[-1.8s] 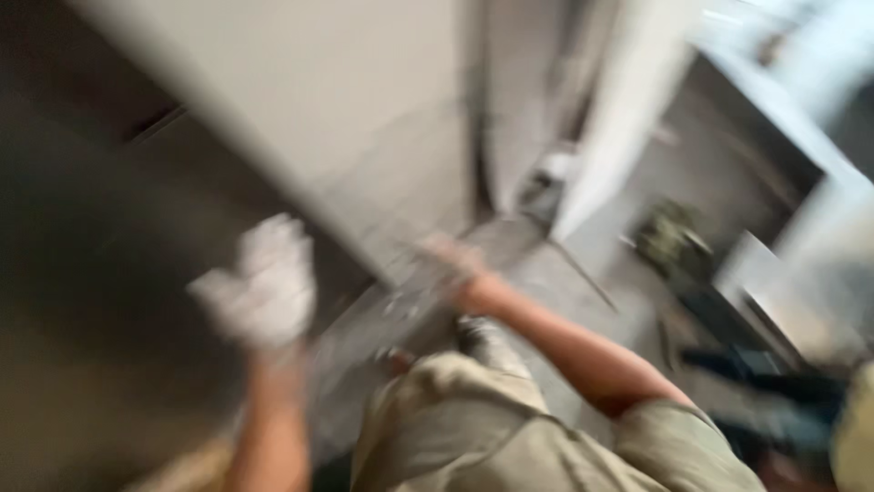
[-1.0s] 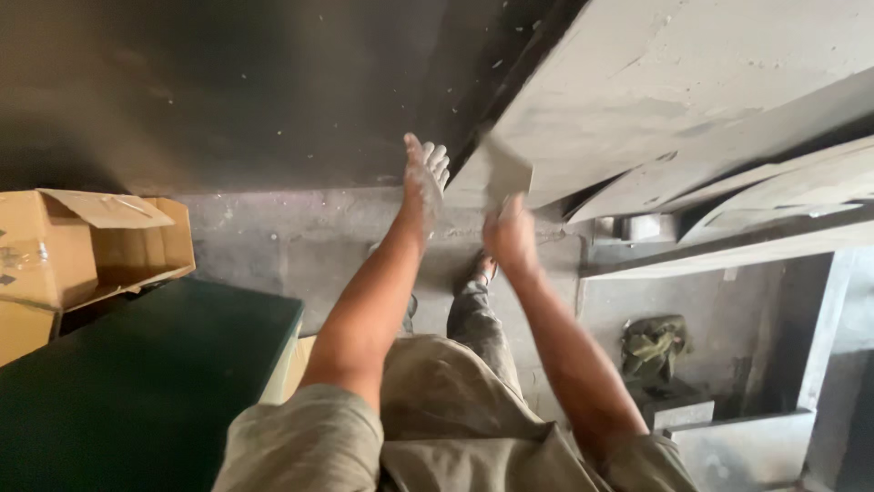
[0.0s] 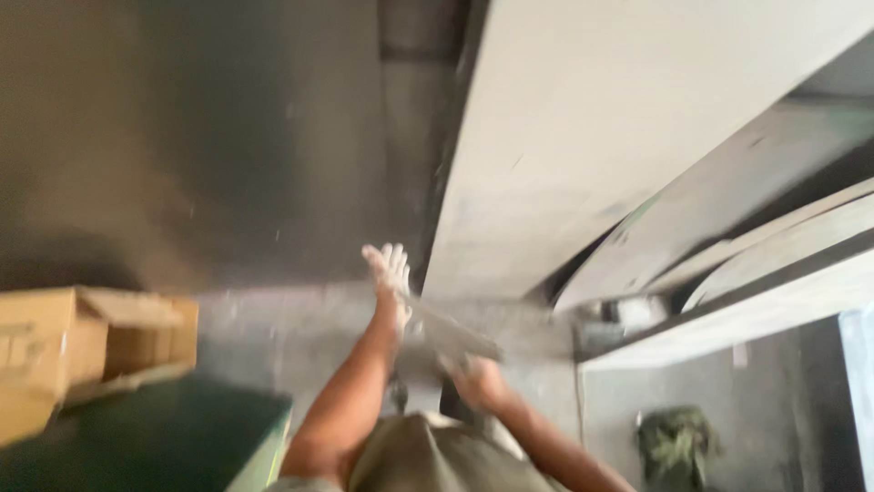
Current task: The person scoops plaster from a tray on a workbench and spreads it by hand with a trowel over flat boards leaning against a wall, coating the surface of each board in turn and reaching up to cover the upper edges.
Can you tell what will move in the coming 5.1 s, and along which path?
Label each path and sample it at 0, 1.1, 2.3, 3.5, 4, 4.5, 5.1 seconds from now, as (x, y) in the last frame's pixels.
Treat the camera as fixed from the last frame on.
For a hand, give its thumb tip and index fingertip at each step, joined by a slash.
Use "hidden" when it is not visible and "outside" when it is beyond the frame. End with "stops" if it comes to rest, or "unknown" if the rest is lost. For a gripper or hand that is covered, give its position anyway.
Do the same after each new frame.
wide plaster trowel: (453, 338) (491, 168) (605, 320) (583, 290) outside outside (829, 113)
left hand: (363, 252)/(386, 246) (309, 288)/(354, 297) (660, 215)/(652, 205) (551, 191)/(559, 199) (363, 207)/(418, 204) (432, 245)/(474, 248) (443, 259)/(481, 266)
right hand: (449, 352)/(437, 331) (465, 208)/(481, 169) (650, 350)/(613, 311) (625, 288)/(581, 264) outside outside (773, 152)/(807, 108)

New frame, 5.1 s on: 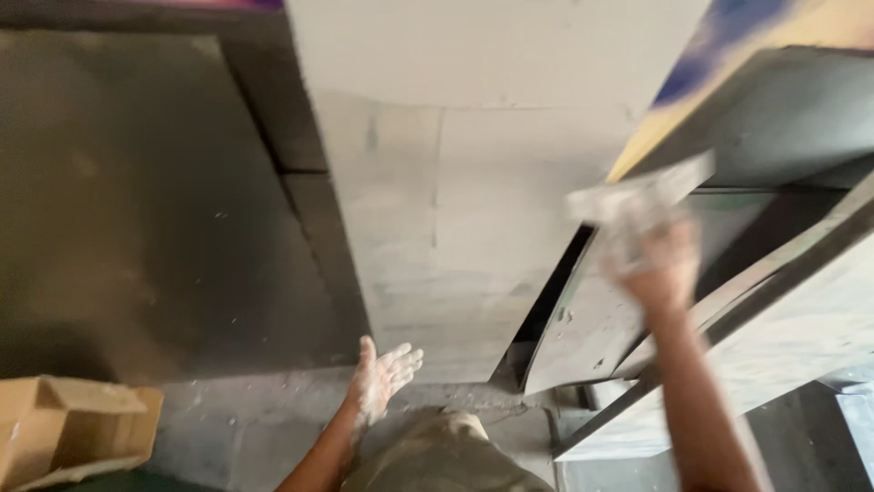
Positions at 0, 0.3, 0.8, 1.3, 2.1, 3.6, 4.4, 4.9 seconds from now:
wide plaster trowel: (639, 205) (489, 137) (462, 281) (422, 324) (457, 344) (223, 142) (727, 21) (537, 289)
left hand: (362, 341)/(410, 348) (359, 349)/(403, 363) (265, 400)/(316, 409) (373, 296)/(428, 309) (433, 273)/(480, 281) (269, 340)/(331, 346) (405, 308)/(454, 316) (487, 251)/(555, 256)
right hand: (610, 237)/(620, 202) (461, 210)/(477, 154) (440, 308)/(449, 278) (439, 374)/(425, 334) (507, 362)/(483, 331) (252, 197)/(229, 119) (696, 93)/(696, 42) (546, 330)/(542, 291)

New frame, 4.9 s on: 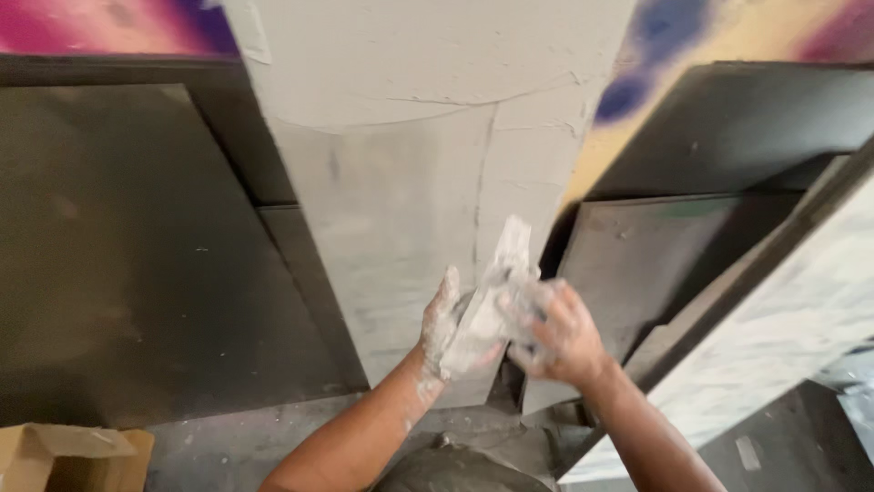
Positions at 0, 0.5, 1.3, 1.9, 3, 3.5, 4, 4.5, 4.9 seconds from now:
wide plaster trowel: (498, 301) (381, 236) (374, 187) (432, 368) outside (458, 195) (414, 414) (465, 394) (461, 285)
left hand: (447, 267)/(516, 269) (143, 300)/(232, 249) (217, 313)/(279, 298) (412, 277)/(462, 283) (266, 272)/(354, 261) (268, 295)/(336, 286) (372, 275)/(437, 264) (456, 277)/(505, 292) (375, 258)/(471, 251)
right hand: (512, 342)/(501, 302) (397, 290)/(373, 254) (352, 239)/(365, 191) (437, 395)/(429, 362) (439, 84)/(459, 5) (439, 243)/(456, 195) (442, 462)/(440, 386) (490, 438)/(452, 393) (485, 338)/(468, 290)

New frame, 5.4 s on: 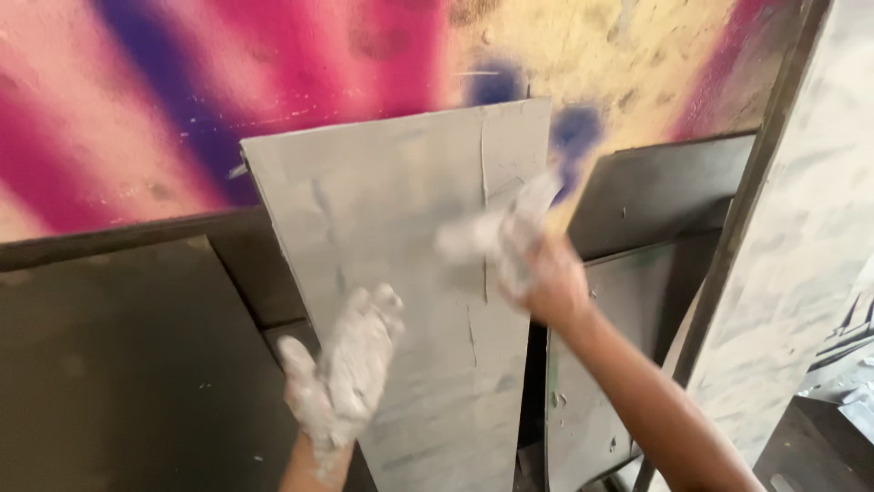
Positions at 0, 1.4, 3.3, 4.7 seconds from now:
wide plaster trowel: (505, 232) (505, 410) hidden (547, 218)
left hand: (289, 345)/(373, 299) (329, 437)/(379, 422) (264, 437)/(353, 392) (349, 443)/(407, 414)
right hand: (502, 287)/(504, 237) (499, 440)/(502, 412) (468, 287)/(491, 267) (564, 257)/(552, 219)

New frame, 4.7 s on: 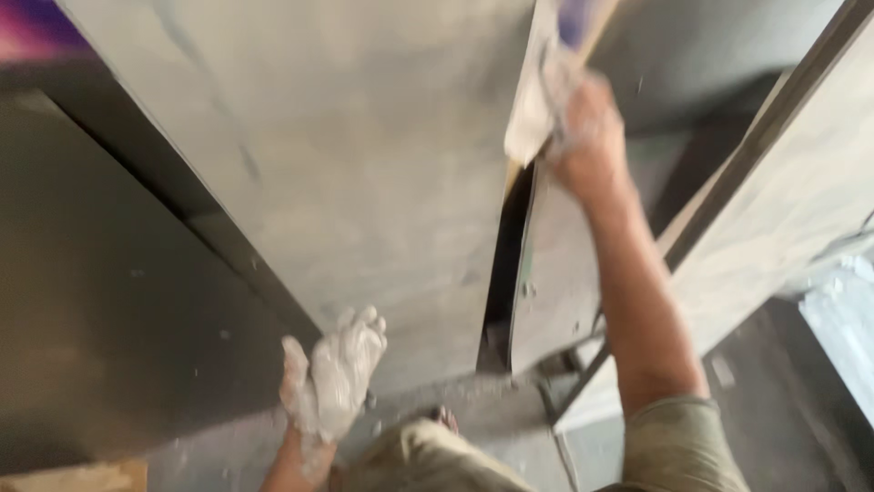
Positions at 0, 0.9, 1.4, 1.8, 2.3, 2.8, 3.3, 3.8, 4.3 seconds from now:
wide plaster trowel: (544, 82) outside (152, 1) (272, 290) (354, 241) (224, 406) (518, 138) outside outside
left hand: (285, 345)/(352, 316) (178, 331)/(252, 305) outside/(98, 211) outside/(67, 249) (71, 365)/(168, 323) (147, 350)/(199, 317) (175, 345)/(236, 315) (175, 354)/(233, 323) (158, 373)/(204, 345)
right hand: (558, 140)/(550, 84) outside (148, 61)/(152, 35) (293, 332)/(313, 324) (380, 263)/(381, 248) (258, 427)/(235, 393) (549, 112)/(499, 84) outside (273, 75)/outside

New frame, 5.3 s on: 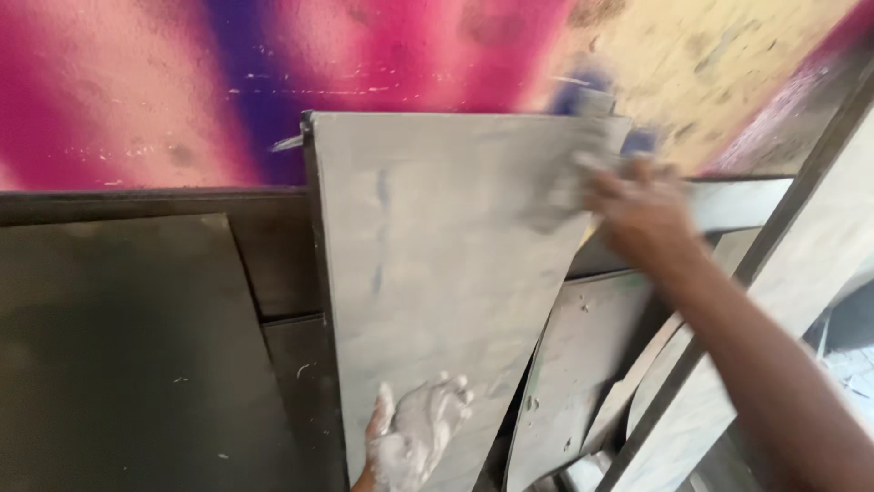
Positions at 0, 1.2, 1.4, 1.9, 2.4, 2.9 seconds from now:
wide plaster trowel: (580, 164) (439, 180) (389, 389) outside outside hidden
left hand: (384, 383)/(447, 377) outside/(293, 472) outside outside outside unknown
right hand: (611, 214)/(590, 195) (413, 244)/(446, 215) (410, 404)/(403, 393) outside outside unknown

